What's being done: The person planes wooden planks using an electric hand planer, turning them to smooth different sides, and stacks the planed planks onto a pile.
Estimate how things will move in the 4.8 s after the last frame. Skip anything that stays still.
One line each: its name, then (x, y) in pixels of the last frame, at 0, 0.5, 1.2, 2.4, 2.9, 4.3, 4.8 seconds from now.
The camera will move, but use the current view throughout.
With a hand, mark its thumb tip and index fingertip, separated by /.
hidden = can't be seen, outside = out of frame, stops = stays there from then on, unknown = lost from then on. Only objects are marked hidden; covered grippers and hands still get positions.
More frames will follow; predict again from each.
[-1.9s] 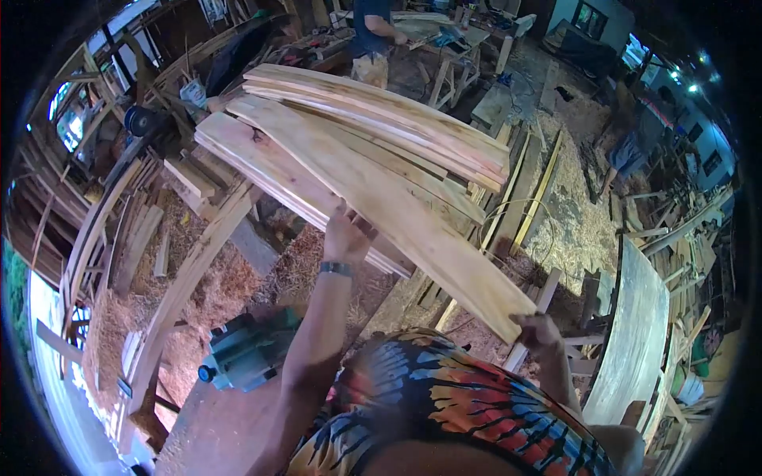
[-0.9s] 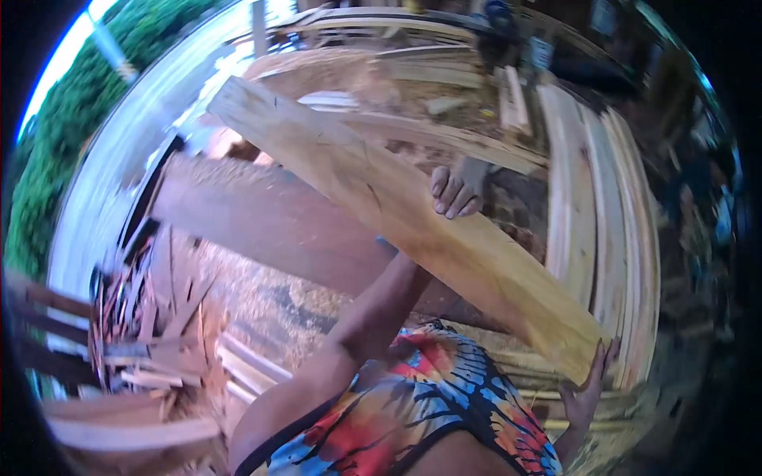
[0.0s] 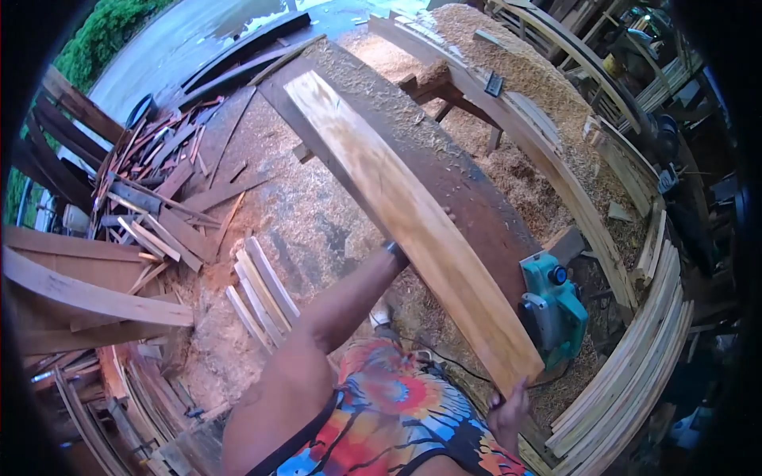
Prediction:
light wooden plank: (411, 214) (406, 219) (481, 263) (369, 162) stops
teal electric hand planer: (552, 309) (552, 309) (549, 307) (497, 333) (461, 284) (484, 321) (423, 233)
left hand: (428, 205)/(448, 209) (443, 312)/(445, 326) (487, 341)/(477, 311) (480, 380)/(479, 376) (479, 380)/(482, 376) (419, 348)/(413, 349) (389, 306)/(381, 314)
right hand: (529, 376)/(513, 371) (469, 321)/(466, 330) (577, 315)/(588, 304) (529, 372)/(521, 359) (481, 312)/(481, 303) (525, 355)/(515, 348) (440, 234)/(445, 250)

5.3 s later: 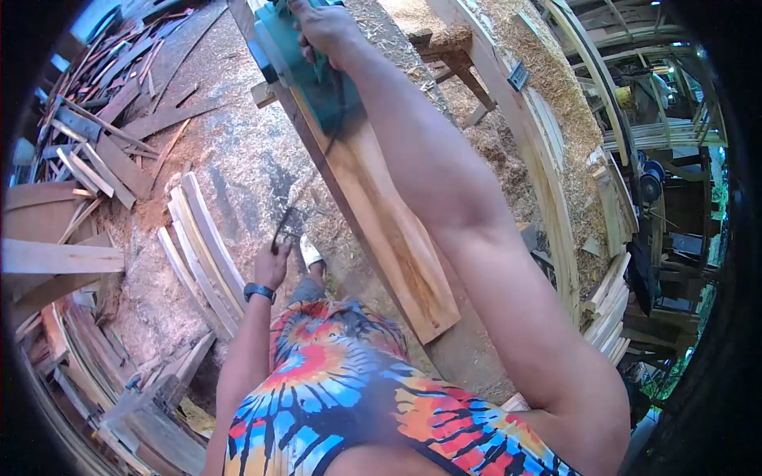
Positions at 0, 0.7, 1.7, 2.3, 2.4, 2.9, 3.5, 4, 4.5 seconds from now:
teal electric hand planer: (304, 59) (428, 313) (293, 43) (279, 17) (299, 54) (322, 90) outside (316, 70) (382, 207)
left hand: (289, 242)/(282, 254) (332, 298)/(331, 292) (267, 178)/(262, 190) (255, 175)/(252, 190) (259, 186)/(252, 198) (281, 174)/(272, 187) (252, 150)/(249, 170) (253, 193)/(248, 195) (291, 227)/(280, 223)
right hand: (293, 3)/(300, 33) (461, 370)/(448, 352) (279, 8)/(293, 26) outside/(274, 1) (287, 20)/(296, 37) (313, 55)/(335, 95) outside (309, 39)/(322, 59) (415, 226)/(407, 244)

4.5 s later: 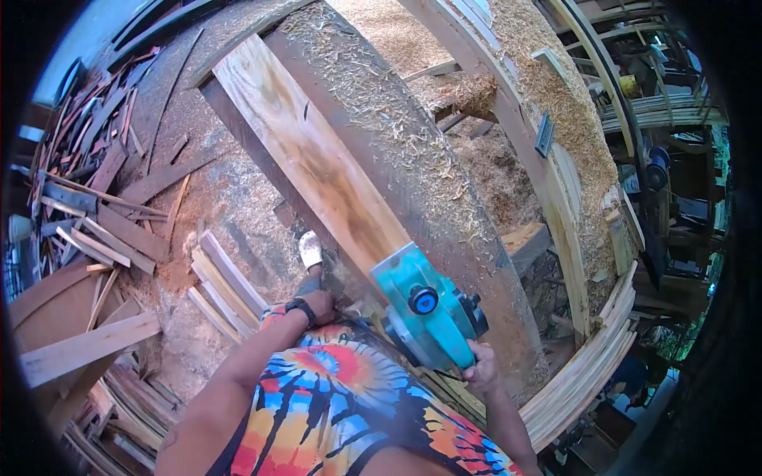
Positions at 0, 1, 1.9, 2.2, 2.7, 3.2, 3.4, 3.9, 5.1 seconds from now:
light wooden plank: (327, 178) (327, 178) (327, 178) (327, 178) (413, 306) (392, 337) (410, 371) (468, 440) (540, 433)
teal electric hand planer: (429, 315) (243, 71) (509, 340) (519, 336) stops
left hand: (341, 314)/(328, 308) (293, 268)/(289, 277) (404, 369)/(396, 361) (428, 395)/(423, 385) (380, 366)/(372, 355) (333, 356)/(338, 347) (360, 350)/(372, 341) (436, 407)/(456, 401) (533, 432)/(533, 424)
right hand: (467, 376)/(455, 358) (197, 61)/(225, 60) (517, 377)/(523, 355) (529, 371)/(532, 352) (448, 376)/(477, 357) (419, 402)/(444, 383) (429, 418)/(451, 405) (440, 462)/(462, 455) outside/(431, 466)

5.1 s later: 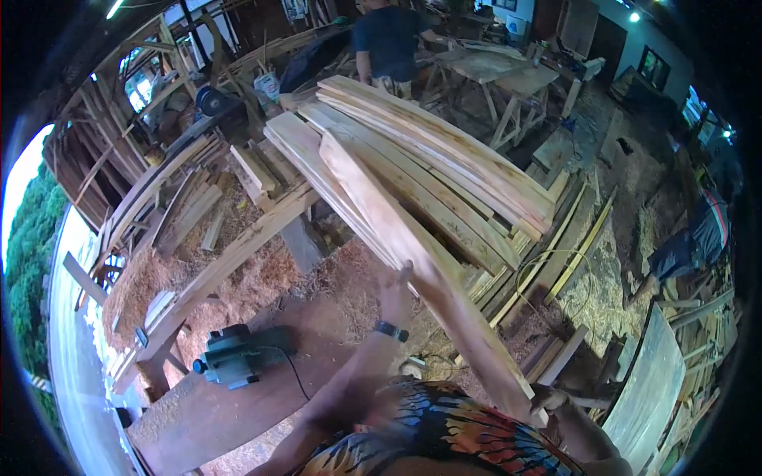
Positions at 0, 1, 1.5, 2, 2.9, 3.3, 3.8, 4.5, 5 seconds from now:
light wooden plank: (411, 250) (375, 213) (356, 200) stops
wooden plank with brown streak: (446, 137) (446, 137) (435, 134) (439, 161) (402, 236) (300, 321) (269, 399) (227, 421) (230, 429)
left hand: (410, 266)/(408, 260) (383, 252)/(380, 241) (367, 292)/(369, 294) (407, 277)/(409, 273) (413, 253)/(427, 252) (255, 325)/(261, 306) (214, 436)/(217, 423) (192, 448)/(202, 444) (222, 447)/(234, 445)
right hand: (521, 413)/(511, 397) (471, 289)/(458, 292) (523, 214)/(540, 177) (518, 278)/(528, 234) (516, 391)/(531, 362) (472, 354)/(468, 331) (385, 366)/(390, 349) (293, 431)/(282, 419) (292, 427)/(268, 429)

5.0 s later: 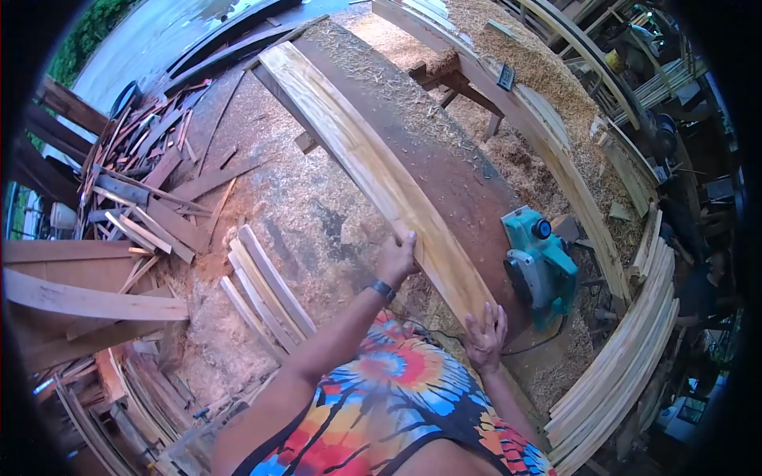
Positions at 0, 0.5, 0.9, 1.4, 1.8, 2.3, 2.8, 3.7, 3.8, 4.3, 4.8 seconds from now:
teal electric hand planer: (539, 265) (539, 265) (535, 267) (530, 310) (503, 324) (456, 251) (342, 117) (491, 302) (504, 328) (466, 265) (352, 129)
wooden plank with brown streak: (383, 184) (410, 202) (427, 227) (368, 173) stops
left hand: (415, 232)/(411, 241) (421, 225)/(402, 238) (482, 306)/(443, 282) (469, 370)/(457, 362) (432, 342)/(420, 337) (400, 303)/(395, 295) (349, 257)/(352, 263) (419, 336)/(405, 332) (426, 345)/(416, 341) (410, 318)/(399, 321) (358, 256)/(359, 251)
right hand: (466, 335)/(467, 314) (473, 321)/(482, 295) (562, 276)/(556, 266) (568, 335)/(549, 327) (528, 363)/(521, 347) (477, 280)/(475, 269) (316, 83)/(327, 97) (526, 331)/(512, 327) (538, 354)/(521, 352) (501, 296)/(489, 296) (348, 106)/(359, 128)

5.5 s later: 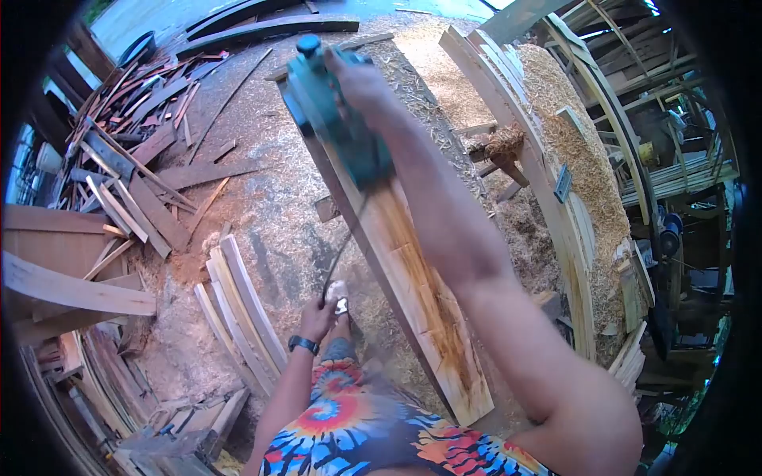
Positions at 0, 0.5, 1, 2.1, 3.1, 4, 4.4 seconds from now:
teal electric hand planer: (333, 109) (405, 236) (322, 87) (487, 434) (462, 349) (359, 136) (319, 77)
left hand: (335, 299)/(336, 308) (346, 333)/(344, 329) (332, 291)/(338, 294) (405, 424)/(394, 419) (390, 365)/(383, 367) (344, 306)/(342, 309) (345, 283)/(342, 289)
right hand: (328, 56)/(330, 88) (437, 269)/(427, 281) (310, 38)/(316, 65) (503, 469)/(494, 457) (480, 400)/(474, 385) (364, 127)/(373, 164) (306, 30)/(320, 63)

